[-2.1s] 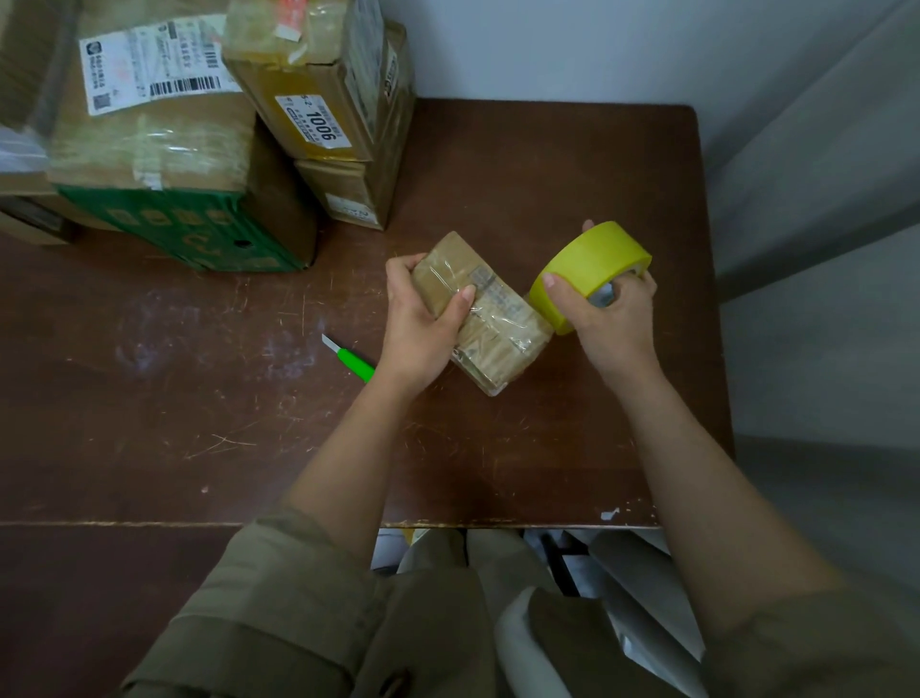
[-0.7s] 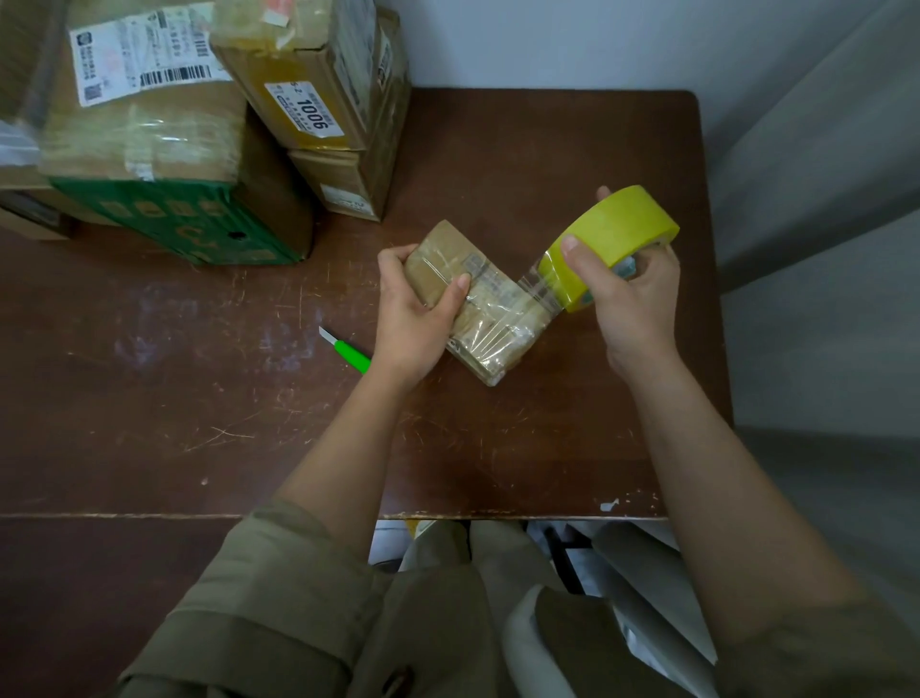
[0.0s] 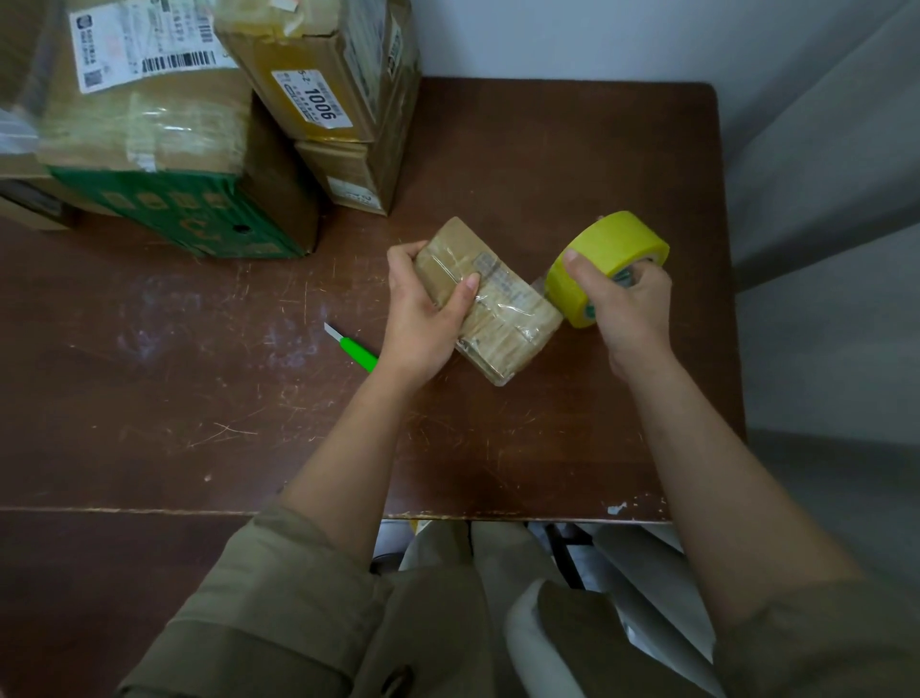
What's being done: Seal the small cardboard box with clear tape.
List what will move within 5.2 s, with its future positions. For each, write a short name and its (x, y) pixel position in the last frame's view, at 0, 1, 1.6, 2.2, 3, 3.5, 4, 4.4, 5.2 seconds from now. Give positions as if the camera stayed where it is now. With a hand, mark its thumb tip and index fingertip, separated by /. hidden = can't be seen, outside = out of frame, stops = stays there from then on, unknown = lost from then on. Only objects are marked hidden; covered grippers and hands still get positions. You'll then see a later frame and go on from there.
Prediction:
small taped cardboard box: (489, 301) (454, 241) (501, 253) (498, 302) (487, 306) (487, 306) (487, 306) (499, 311) (521, 292)
yellowish roll of clear tape: (607, 266) (607, 269) (637, 237) (601, 285) (576, 298) (560, 327) (560, 327) (560, 327) (611, 213)
green utility knife: (356, 351) (356, 351) (356, 351) (356, 351) (356, 351) (351, 375) (561, 320) (741, 310) (718, 180)
left hand: (475, 277)/(432, 254) (506, 240)/(442, 209) (492, 244)/(434, 188) (516, 345)/(505, 289) (376, 329)/(335, 328) (371, 390)/(363, 396) (526, 323)/(517, 316) (502, 344)/(516, 266) (554, 338)/(534, 243)
right hand: (560, 245)/(580, 245) (535, 285)/(575, 291) (614, 219)/(622, 169) (594, 286)/(552, 268) (570, 269)/(574, 276) (671, 258)/(648, 269) (543, 264)/(540, 275) (667, 264)/(641, 292) (603, 204)/(605, 195)

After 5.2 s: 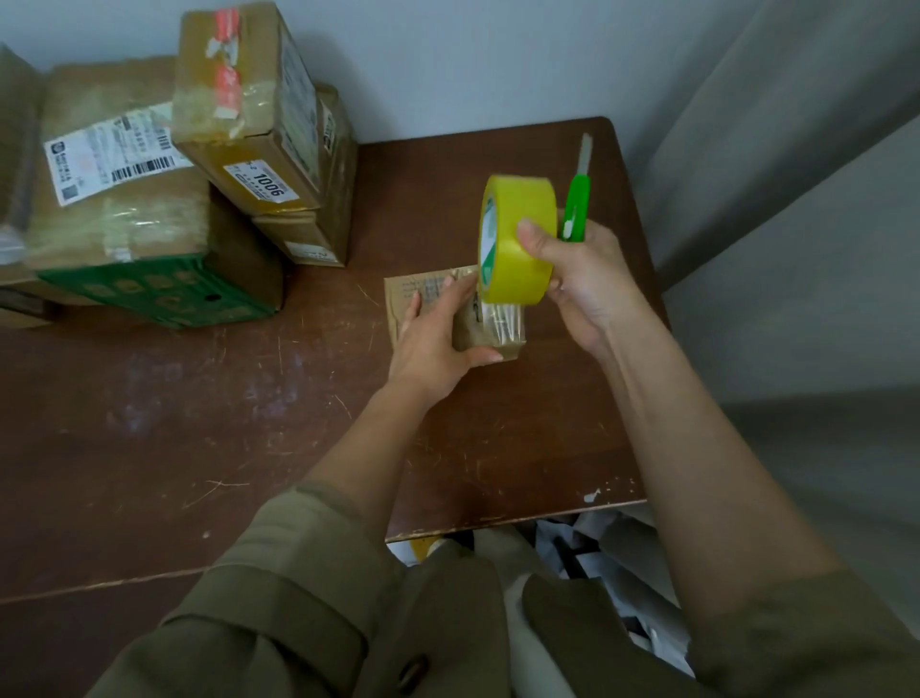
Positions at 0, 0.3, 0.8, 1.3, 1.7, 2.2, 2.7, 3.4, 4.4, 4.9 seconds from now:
small taped cardboard box: (457, 314) (462, 310) (488, 303) (488, 303) (488, 303) (488, 303) (488, 303) (478, 309) (464, 308) (464, 308)
yellowish roll of clear tape: (516, 239) (500, 218) (508, 215) (505, 208) (503, 209) (470, 197) (452, 197) (413, 200) (276, 322) (283, 365)
green utility knife: (576, 204) (551, 181) (560, 172) (570, 313) (549, 339) (601, 312) (563, 343) hidden (556, 352) (556, 352)
left hand: (504, 350)/(472, 271) (516, 330)/(484, 275) (512, 280)/(515, 285) (510, 274)/(519, 273) (506, 278)/(520, 275) (487, 269)/(509, 262) (485, 267)/(497, 254) (441, 255)/(453, 244) (296, 419)/(306, 413) (289, 455)/(268, 466)
right hand: (511, 232)/(511, 225) (493, 213)/(494, 206) (502, 194)/(504, 200) (569, 317)/(553, 327) (543, 338)/(543, 345) (591, 305)/(592, 314) (559, 338)/(565, 335) (496, 335)/(515, 275) (272, 375)/(281, 346) (278, 419)/(283, 389)

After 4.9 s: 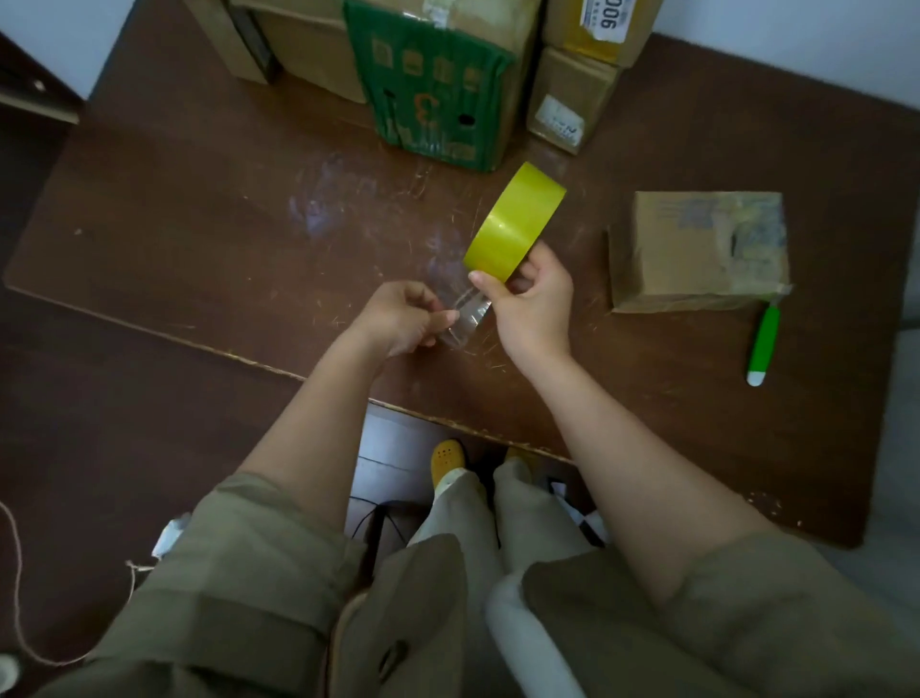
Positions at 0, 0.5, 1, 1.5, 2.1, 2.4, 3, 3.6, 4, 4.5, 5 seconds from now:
small taped cardboard box: (700, 250) (700, 250) (700, 250) (706, 248) (694, 242) (693, 242) (690, 247) (664, 259) (658, 258) (674, 258) (657, 263)
yellowish roll of clear tape: (515, 223) (506, 227) (493, 247) stops
left hand: (456, 320)/(439, 319) (447, 310)/(391, 276) (422, 196)/(417, 156) (737, 253)/(753, 207) (749, 299)/(743, 285) (749, 294)/(748, 290) (755, 293)/(738, 201) (666, 199)/(622, 175) (659, 201)/(623, 186) (654, 203)/(618, 190) (662, 203)/(626, 191)
right hand: (472, 277)/(494, 250) (455, 281)/(483, 259) (548, 248)/(554, 246) (796, 288)/(805, 258) (753, 307)/(767, 275) (752, 302)/(767, 280) (751, 297)/(781, 271) (729, 207)/(758, 168) (754, 179)/(722, 208) (790, 183)/(749, 205) (719, 206)/(731, 219)

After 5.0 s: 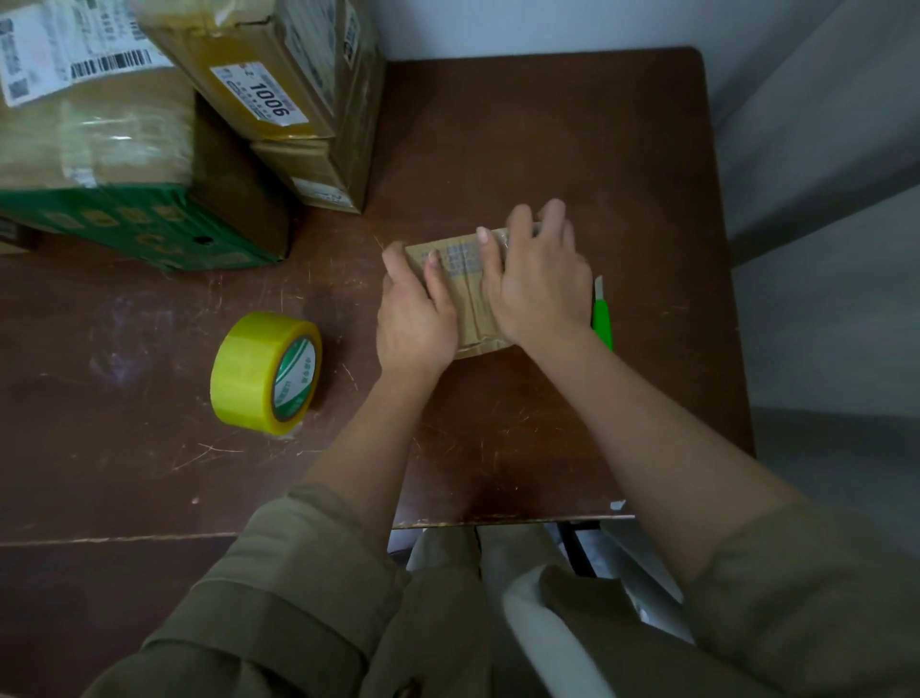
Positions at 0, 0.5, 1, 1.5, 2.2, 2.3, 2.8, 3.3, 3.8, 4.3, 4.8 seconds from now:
small taped cardboard box: (474, 292) (481, 292) (483, 291) (479, 285) (460, 291) (456, 293) (466, 300) (446, 289) (447, 310) (536, 209) (667, 125)
left hand: (428, 251)/(403, 243) (427, 254)/(402, 244) (428, 252)/(399, 242) (407, 227)/(395, 250) (401, 298)/(370, 257) (412, 296)/(378, 260) (413, 306)/(395, 259) (402, 231)/(367, 198) (419, 285)/(406, 245) (477, 210)/(475, 121) (648, 106)/(586, 50)
right hand: (486, 234)/(516, 233) (515, 154)/(512, 227) (528, 175)/(511, 205) (502, 214)/(519, 199) (526, 197)/(521, 198) (478, 233)/(501, 207) (511, 212)/(509, 234) (498, 222)/(499, 188) (508, 241)/(497, 283) (609, 203)/(593, 230) (710, 140)/(751, 166)

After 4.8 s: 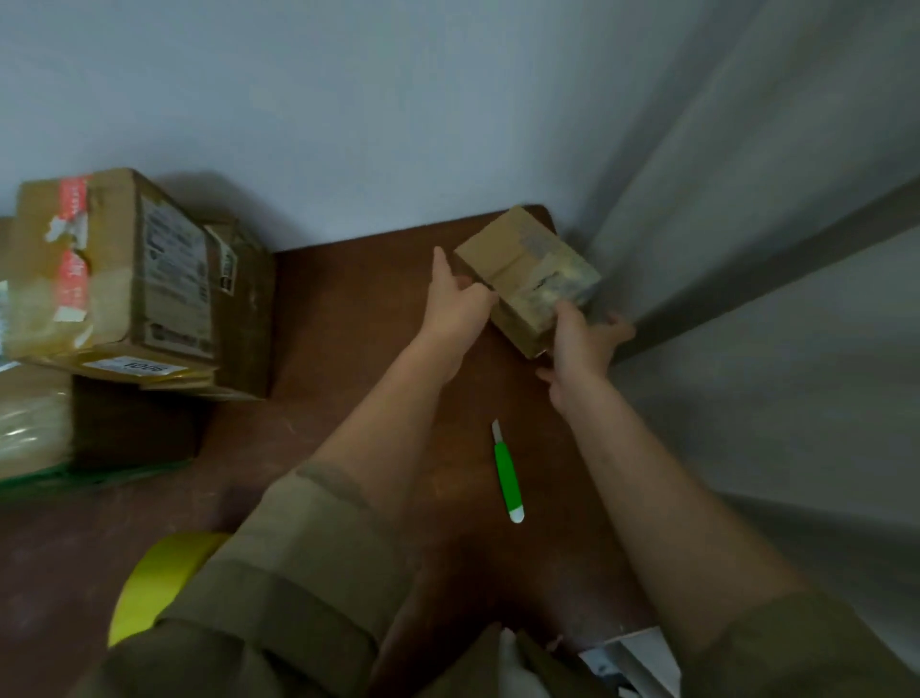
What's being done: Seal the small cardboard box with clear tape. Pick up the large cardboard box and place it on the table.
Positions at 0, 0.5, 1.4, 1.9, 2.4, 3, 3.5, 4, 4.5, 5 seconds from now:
small taped cardboard box: (528, 279) (514, 236) stops
large cardboard box with green print: (79, 425) (79, 425) (79, 425) (13, 384) (45, 418) (21, 533) outside outside outside outside
left hand: (494, 295)/(439, 248) (453, 307)/(474, 268) outside outside outside outside outside outside outside outside
right hand: (555, 305)/(597, 313) (517, 302)/(535, 288) outside outside/(104, 420) (26, 438)/(139, 432) outside/(70, 533) outside outside outside/(27, 688) outside

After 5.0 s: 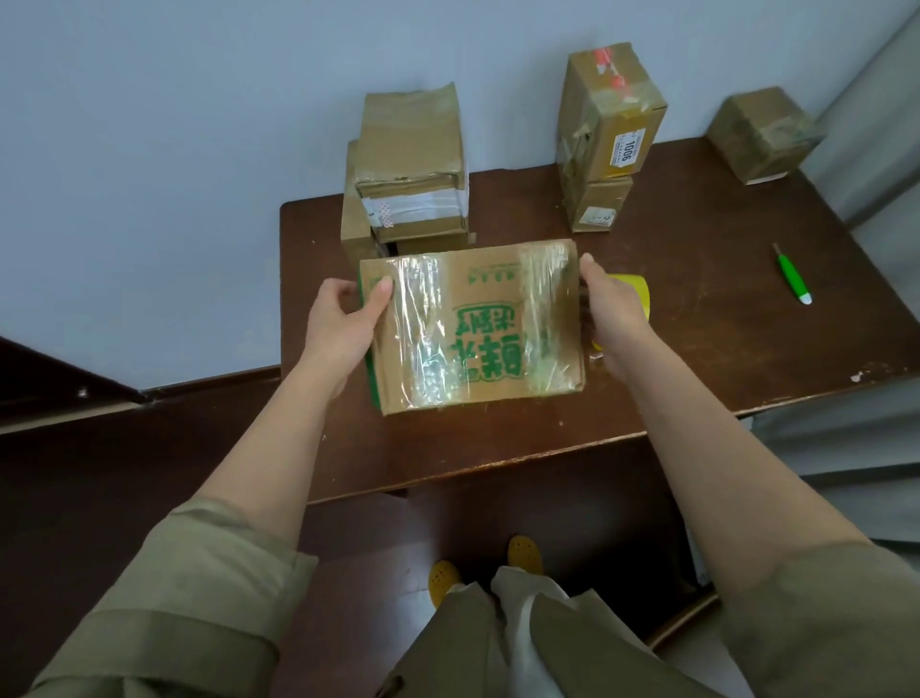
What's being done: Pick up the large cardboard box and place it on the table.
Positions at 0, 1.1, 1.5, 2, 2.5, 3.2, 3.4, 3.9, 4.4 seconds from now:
large cardboard box with green print: (474, 327) (484, 295) (490, 373) (491, 356) (462, 307) (458, 342) (480, 334) (474, 349) (482, 293)
left hand: (388, 278)/(364, 283) (293, 263)/(346, 290) (388, 323)/(397, 337) (361, 302)/(395, 335) (342, 270)/(365, 291) (340, 319)/(354, 357) (351, 299)/(341, 314) (354, 288)/(338, 296) (379, 282)/(388, 271)
right hand: (579, 256)/(559, 285) (639, 231)/(598, 257) (555, 307)/(571, 327) (571, 289)/(576, 312) (574, 255)/(569, 269) (547, 251)/(543, 251) (541, 265)/(561, 261) (594, 300)/(606, 305) (588, 281)/(597, 274)

